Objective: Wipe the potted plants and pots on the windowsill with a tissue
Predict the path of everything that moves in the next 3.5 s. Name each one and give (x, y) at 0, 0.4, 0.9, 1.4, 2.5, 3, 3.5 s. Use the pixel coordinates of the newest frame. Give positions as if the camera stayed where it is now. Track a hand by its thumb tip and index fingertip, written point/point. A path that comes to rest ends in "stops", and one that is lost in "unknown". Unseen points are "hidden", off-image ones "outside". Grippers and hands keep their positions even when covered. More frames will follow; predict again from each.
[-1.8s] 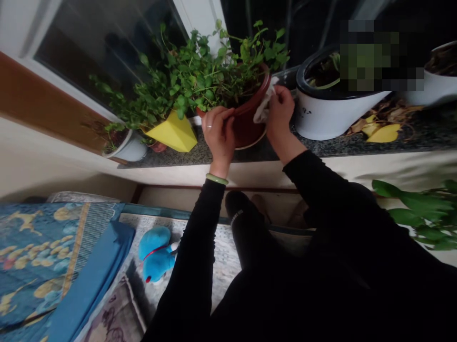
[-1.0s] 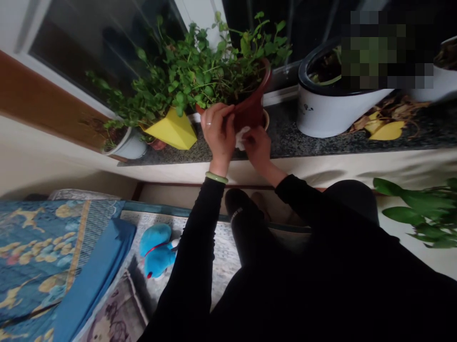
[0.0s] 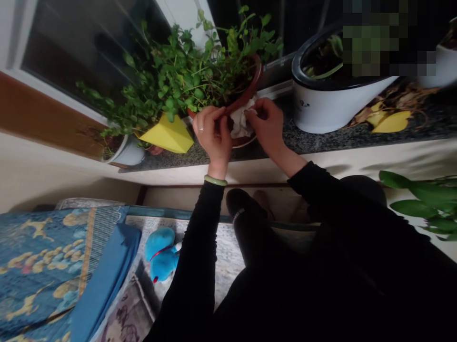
white tissue: (241, 121) (248, 119) (246, 120) (250, 132) (251, 116) (240, 109) (245, 115)
left hand: (224, 115)/(224, 111) (224, 117)/(223, 111) (227, 116)/(225, 111) (224, 116)/(225, 111) (237, 107)/(230, 104) (225, 116)/(218, 114) (223, 119)/(218, 117)
right hand: (247, 108)/(251, 112) (252, 105)/(254, 110) (252, 111)/(254, 113) (249, 137)/(251, 134) (255, 116)/(253, 110) (245, 107)/(244, 103) (247, 115)/(244, 110)

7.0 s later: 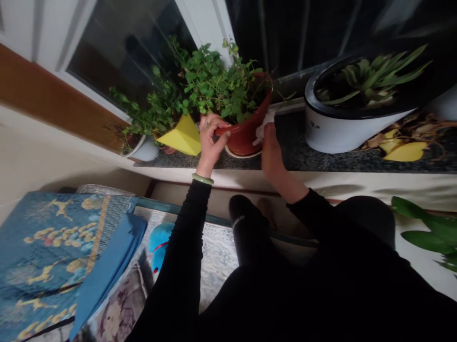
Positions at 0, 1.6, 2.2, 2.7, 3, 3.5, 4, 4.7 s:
white tissue: hidden hidden (253, 168) (232, 137) (229, 135) hidden hidden (305, 148)
red-brown pot with leafy plant: (243, 120) (240, 125) (242, 127) (252, 124) (251, 128) (251, 125) (250, 123) (247, 123)
left hand: (231, 130)/(228, 130) (271, 108)/(261, 116) (249, 171)/(252, 164) (245, 140)/(235, 130) (232, 141)/(234, 132) (227, 132)/(230, 126) (227, 130)/(221, 124) (304, 160)/(296, 145)

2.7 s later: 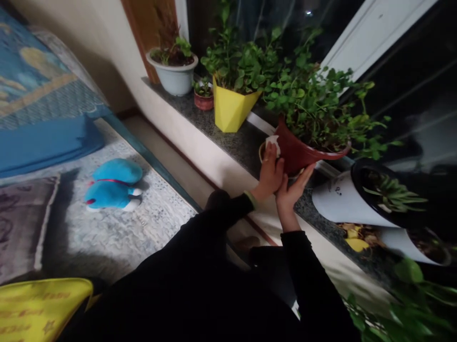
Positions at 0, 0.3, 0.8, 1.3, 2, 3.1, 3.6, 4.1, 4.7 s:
white tissue: (272, 144) (268, 140) hidden hidden (308, 196) (319, 180) (325, 175) (323, 170) (337, 165)
white black-rimmed pot with succulent: (355, 198) (355, 198) (355, 198) (355, 198) (355, 198) hidden (371, 194) stops
left hand: (282, 156)/(278, 141) (268, 147)/(273, 142) (272, 137)/(274, 134) (278, 136)/(274, 127) (303, 203)/(303, 189) (310, 179)/(310, 181) (319, 175)/(319, 179) (315, 172)/(320, 175) (331, 165)/(333, 170)

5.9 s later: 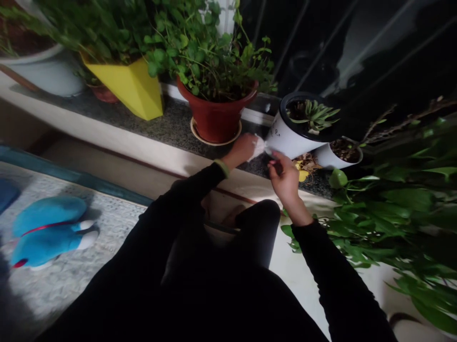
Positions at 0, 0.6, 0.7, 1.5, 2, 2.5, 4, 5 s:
white tissue: (259, 147) (260, 145) (258, 159) (284, 163) (303, 149) hidden (321, 139) (340, 165)
white black-rimmed pot with succulent: (297, 128) (297, 128) (298, 130) (287, 127) (277, 124) stops
bunch of dead yellow and brown leaves: (304, 167) (304, 167) (304, 167) (304, 167) (304, 167) (304, 167) (305, 168) (298, 146)
left hand: (252, 145)/(257, 147) (257, 134)/(266, 116) (272, 135)/(285, 116) (283, 131)/(281, 119) (273, 127)/(267, 115) (266, 133)/(269, 117) (298, 162)/(306, 151) (303, 166)/(303, 166)
right hand: (270, 164)/(270, 151) (250, 158)/(243, 150) (260, 162)/(251, 153) (287, 171)/(277, 162) (314, 152)/(309, 143) (283, 144)/(277, 142) (338, 141)/(333, 131) (351, 175)/(353, 160)

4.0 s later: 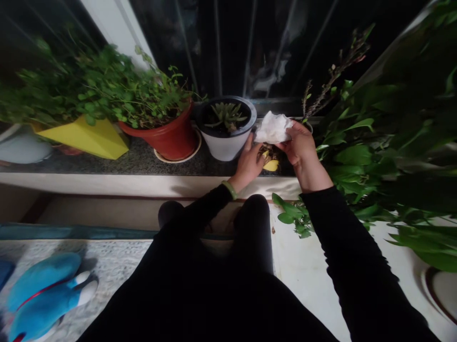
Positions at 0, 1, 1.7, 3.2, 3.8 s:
white tissue: (273, 128) (292, 145) (269, 149) (262, 147) (262, 151)
bunch of dead yellow and brown leaves: (269, 158) (258, 140) hidden hidden (245, 164)
left hand: (260, 155)/(264, 143) (268, 156)/(270, 156) (268, 149)/(272, 141) (262, 151)/(269, 145) (238, 174)/(253, 178)
right hand: (285, 126)/(279, 119) (305, 152)/(302, 139) (285, 158)/(273, 150) (272, 155)/(264, 147) (242, 151)/(242, 145)

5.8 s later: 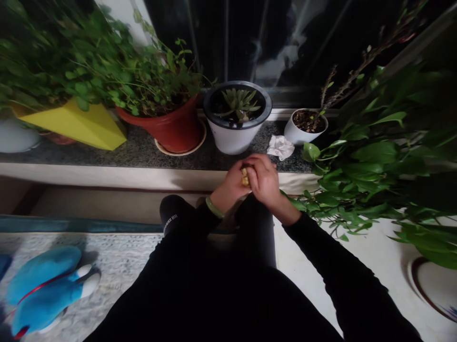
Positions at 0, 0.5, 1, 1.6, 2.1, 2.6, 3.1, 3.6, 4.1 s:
white tissue: (280, 146) (280, 146) (280, 146) (280, 146) (280, 146) (274, 141) (262, 133) (259, 161) (258, 172)
bunch of dead yellow and brown leaves: (246, 177) (247, 164) (252, 162) (257, 160) (253, 163) (251, 170) (255, 184) (256, 180) (253, 183)
right hand: (247, 167)/(241, 163) (253, 155)/(244, 146) (276, 147)/(262, 137) (264, 171)/(268, 151) (263, 166)/(253, 155) (269, 149)/(267, 140) (265, 135)/(253, 129) (268, 167)/(253, 163) (266, 173)/(255, 175)

